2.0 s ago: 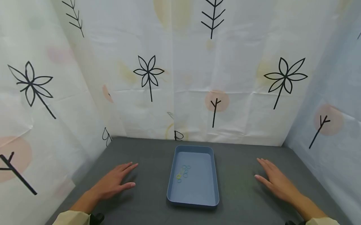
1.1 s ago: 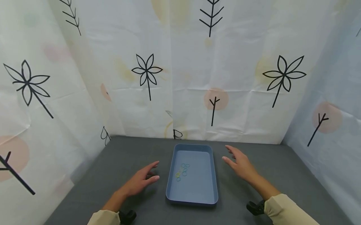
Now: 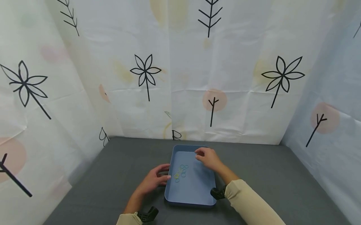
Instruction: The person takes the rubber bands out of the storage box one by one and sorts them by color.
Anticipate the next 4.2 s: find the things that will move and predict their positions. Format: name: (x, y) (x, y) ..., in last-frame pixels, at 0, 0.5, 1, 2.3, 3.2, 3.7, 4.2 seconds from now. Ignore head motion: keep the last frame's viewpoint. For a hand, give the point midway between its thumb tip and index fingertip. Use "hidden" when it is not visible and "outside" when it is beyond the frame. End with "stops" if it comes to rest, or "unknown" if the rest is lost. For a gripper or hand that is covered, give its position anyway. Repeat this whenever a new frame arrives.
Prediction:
green rubber band: (186, 167) (186, 167) (186, 167) (186, 166) (193, 155) (204, 153) (214, 158)
right hand: (195, 156) (190, 160) (188, 163) (189, 165) (193, 155) (205, 153) (215, 158)

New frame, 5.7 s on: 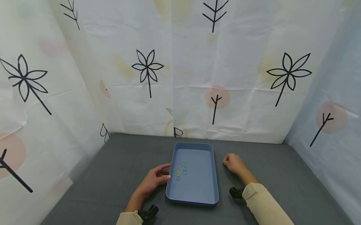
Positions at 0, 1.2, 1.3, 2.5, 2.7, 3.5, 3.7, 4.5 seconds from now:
right hand: (225, 163) (222, 155) (220, 153) (201, 149) (197, 150) (188, 159) (187, 161) (186, 167)

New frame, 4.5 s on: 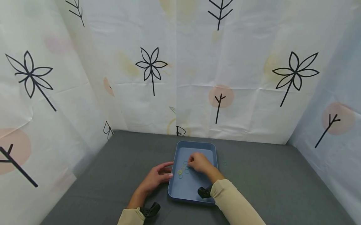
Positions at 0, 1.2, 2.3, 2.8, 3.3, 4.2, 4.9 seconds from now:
green rubber band: (188, 167) (188, 166) (193, 160) (199, 156) (206, 155) (218, 157) (225, 159)
right hand: (188, 166) (189, 166) (192, 160) (199, 156) (206, 154) (219, 157) (226, 159)

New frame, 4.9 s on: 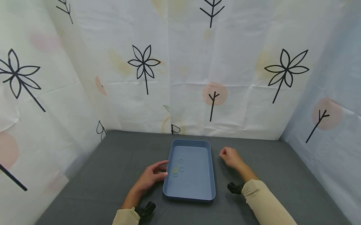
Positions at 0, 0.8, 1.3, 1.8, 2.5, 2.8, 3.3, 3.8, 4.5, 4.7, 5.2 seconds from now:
green rubber band: (219, 156) (224, 159) stops
right hand: (221, 157) (226, 159) (228, 160) (229, 160) (228, 161) (227, 160) (224, 152) (215, 145) (200, 146) (196, 148) (188, 156)

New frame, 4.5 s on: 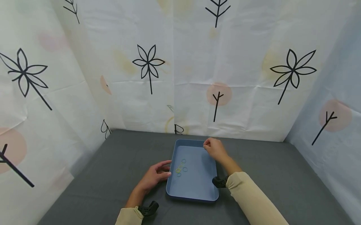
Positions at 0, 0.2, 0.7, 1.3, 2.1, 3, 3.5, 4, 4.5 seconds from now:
green rubber band: (185, 169) (185, 169) (185, 169) (185, 169) (185, 169) (185, 168) (185, 167) (189, 162) (197, 155)
right hand: (204, 146) (200, 148) (191, 156) (187, 164) (185, 168) (186, 168) (186, 167) (188, 161) (197, 154)

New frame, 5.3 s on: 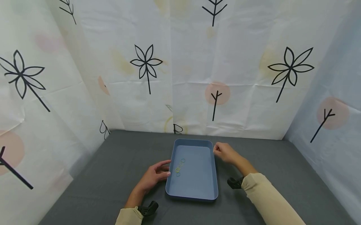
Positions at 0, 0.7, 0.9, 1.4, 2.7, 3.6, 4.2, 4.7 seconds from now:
green rubber band: (214, 154) (225, 156) (228, 157) (232, 159) (234, 159) (233, 160) (233, 160) hidden
right hand: (214, 152) (227, 157) (229, 158) (234, 159) (235, 160) (231, 154) (222, 146) (208, 144)

